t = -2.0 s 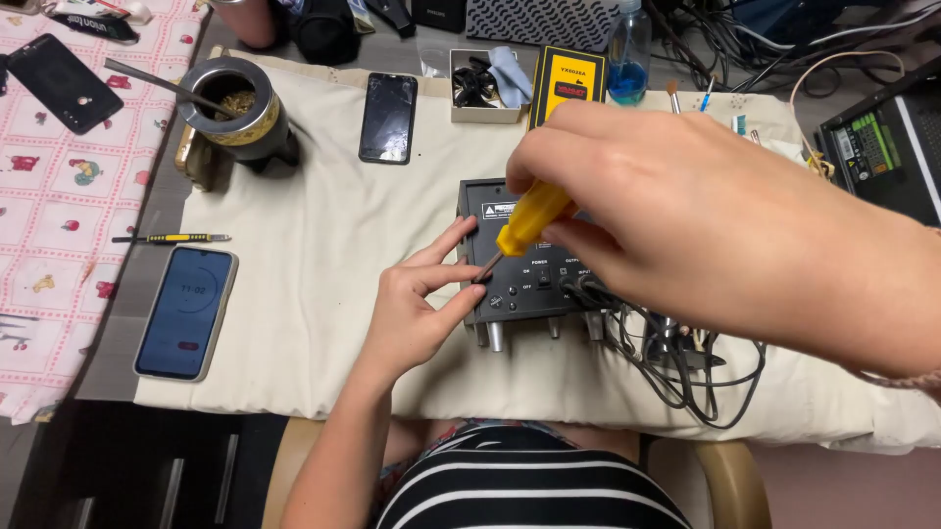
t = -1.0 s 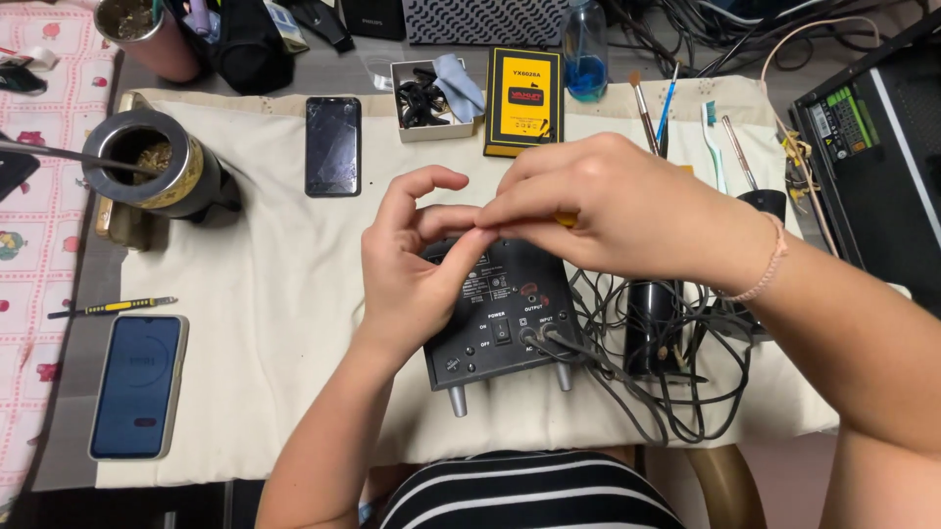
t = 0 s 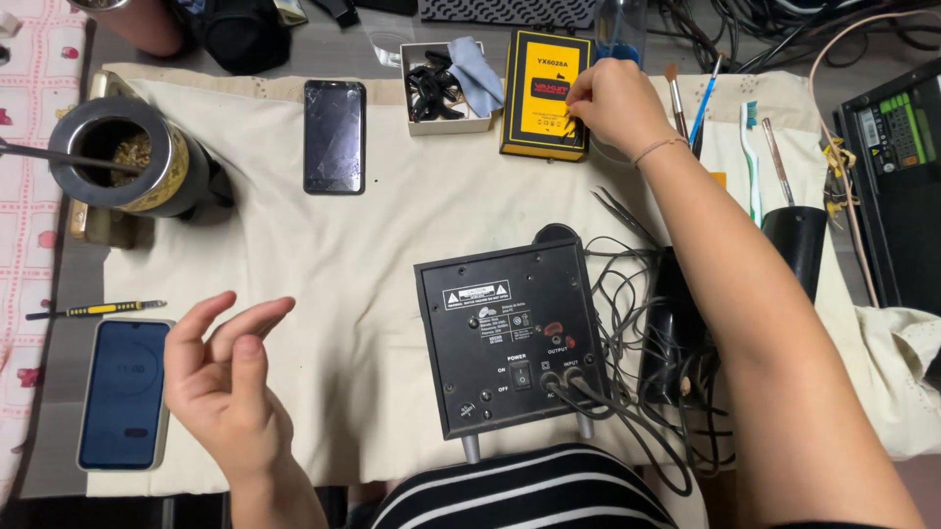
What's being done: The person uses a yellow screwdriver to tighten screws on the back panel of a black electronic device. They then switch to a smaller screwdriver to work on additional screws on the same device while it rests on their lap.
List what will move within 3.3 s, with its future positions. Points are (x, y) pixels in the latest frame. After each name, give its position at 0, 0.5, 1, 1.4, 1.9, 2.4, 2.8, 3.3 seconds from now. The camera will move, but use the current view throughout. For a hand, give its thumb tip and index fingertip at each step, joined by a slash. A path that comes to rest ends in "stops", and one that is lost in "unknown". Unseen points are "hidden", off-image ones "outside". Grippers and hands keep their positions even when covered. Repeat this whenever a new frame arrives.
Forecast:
yellow-handled screwdriver: hidden hidden (725, 311) (676, 352) (665, 360) (652, 372) (614, 331) (629, 335)
left hand: (247, 337)/(227, 305) (332, 342)/(324, 317) (494, 451)/(464, 386) (479, 440)/(445, 386) (478, 440)/(445, 388) (478, 439)/(445, 388) (483, 441)/(447, 388) (486, 412)/(470, 346)
right hand: (573, 104)/(571, 110) (586, 87)/(578, 82) outside/(901, 285) (934, 256)/(854, 225) (907, 273)/(838, 239) (811, 280)/(775, 246) (575, 295)/(641, 260) (667, 361)/(591, 327)

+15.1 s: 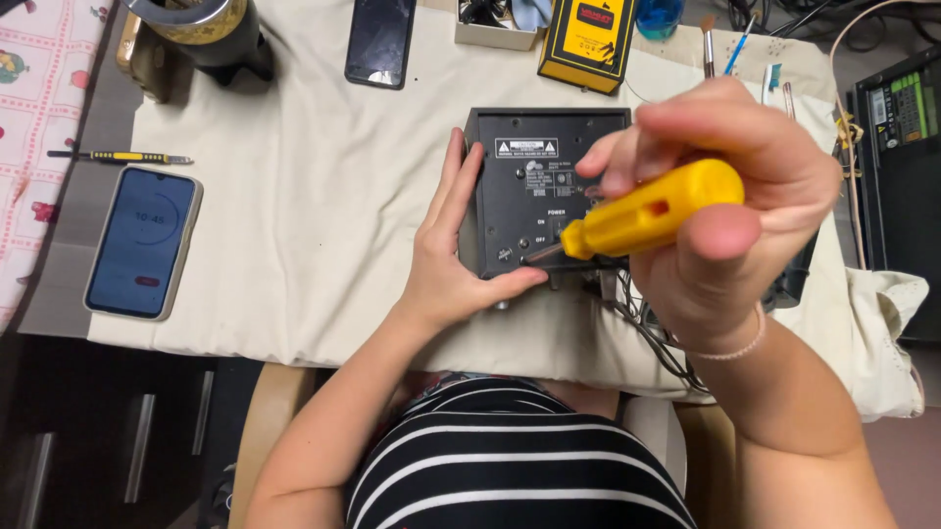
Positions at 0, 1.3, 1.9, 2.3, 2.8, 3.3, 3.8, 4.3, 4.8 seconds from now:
yellow-handled screwdriver: (617, 228) (611, 216) (609, 231) (570, 240) (606, 232) (609, 203) (608, 198) (608, 246) (610, 177)
left hand: (545, 275)/(472, 145) (548, 281)/(474, 150) (552, 284)/(479, 154) (553, 282)/(492, 160) (547, 249)/(554, 247) (528, 242)/(545, 242) (543, 248)/(554, 247) (539, 248)/(564, 242) (536, 243)/(547, 244)
right hand: (730, 238)/(648, 135) (810, 148)/(695, 218) (552, 246)/(661, 240) (674, 242)/(637, 265) (585, 182)/(732, 172) (543, 239)/(689, 195) (573, 231)/(668, 171) (665, 254)/(629, 245) (578, 188)/(718, 168)

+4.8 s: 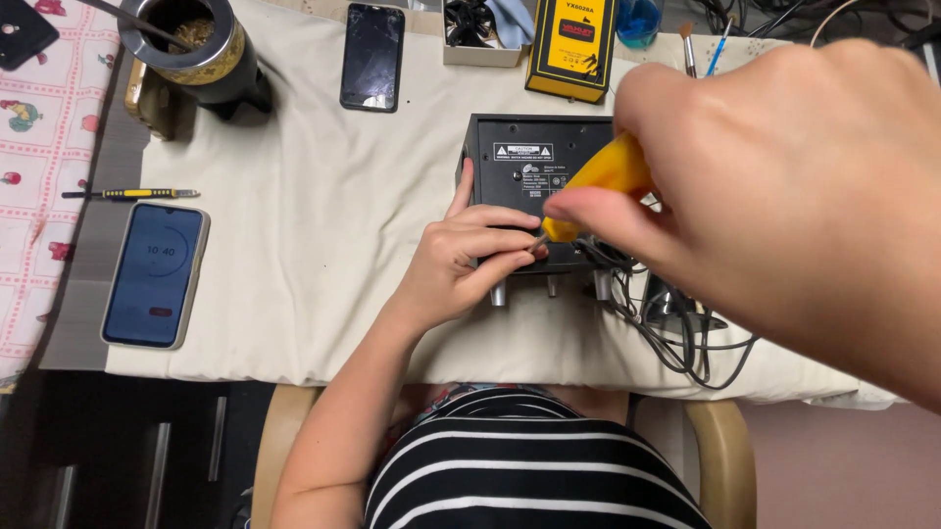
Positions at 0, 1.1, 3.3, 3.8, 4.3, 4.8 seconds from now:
yellow-handled screwdriver: (593, 188) (565, 237) (726, 177) (837, 250) hidden hidden
small black screw: hidden hidden hidden (536, 238) (565, 181) (572, 162)
left hand: (530, 253)/(541, 253) (537, 256)/(531, 255) (529, 263)/(519, 239) (526, 229)/(519, 237) (558, 187)/(545, 203) (560, 152)/(590, 155)
right hand: (564, 200)/(694, 173) (599, 269)/(542, 200) (791, 161)/(770, 141) (878, 254)/(831, 53) (576, 188)/(605, 196) (588, 150)/(607, 156)

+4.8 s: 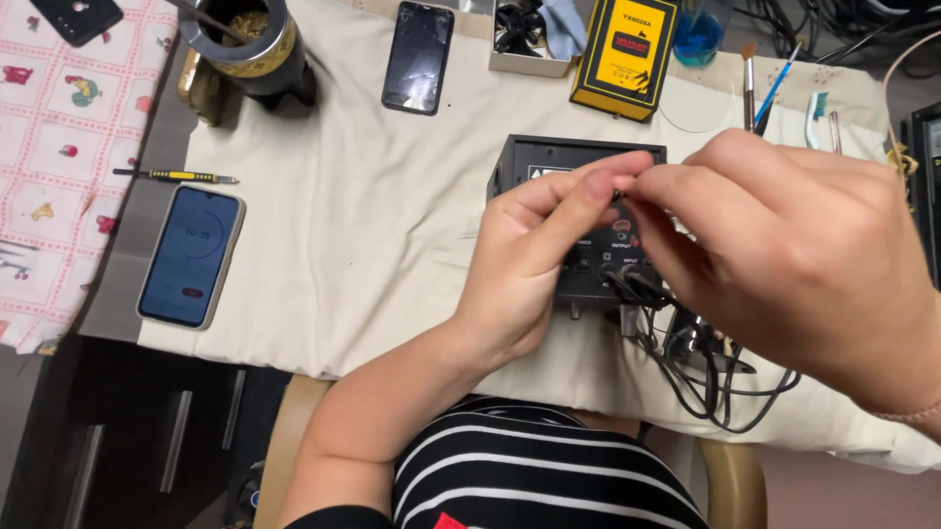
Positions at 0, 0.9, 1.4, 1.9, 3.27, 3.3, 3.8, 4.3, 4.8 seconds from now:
yellow-handled screwdriver: hidden (680, 112) (680, 112) (680, 112) (777, 324) (778, 318) (752, 283) (756, 281) (715, 299)
small black screw: (617, 194) (657, 66) (641, 66) hidden hidden hidden hidden hidden hidden
left hand: (607, 183)/(637, 188) (554, 251)/(537, 163) (552, 249)/(539, 169) (557, 252)/(542, 161) (599, 292)/(593, 208) (605, 300)/(604, 222) (609, 299)/(614, 277) (610, 298)/(614, 276) (613, 304)/(623, 266)
right hand: (637, 184)/(656, 192) (658, 58)/(668, 75) (644, 56)/(645, 71) (727, 34)/(751, 11) (856, 291)/(828, 316) (866, 266)/(837, 309) (896, 212)/(809, 260) (928, 210)/(868, 259) (758, 283)/(705, 233)

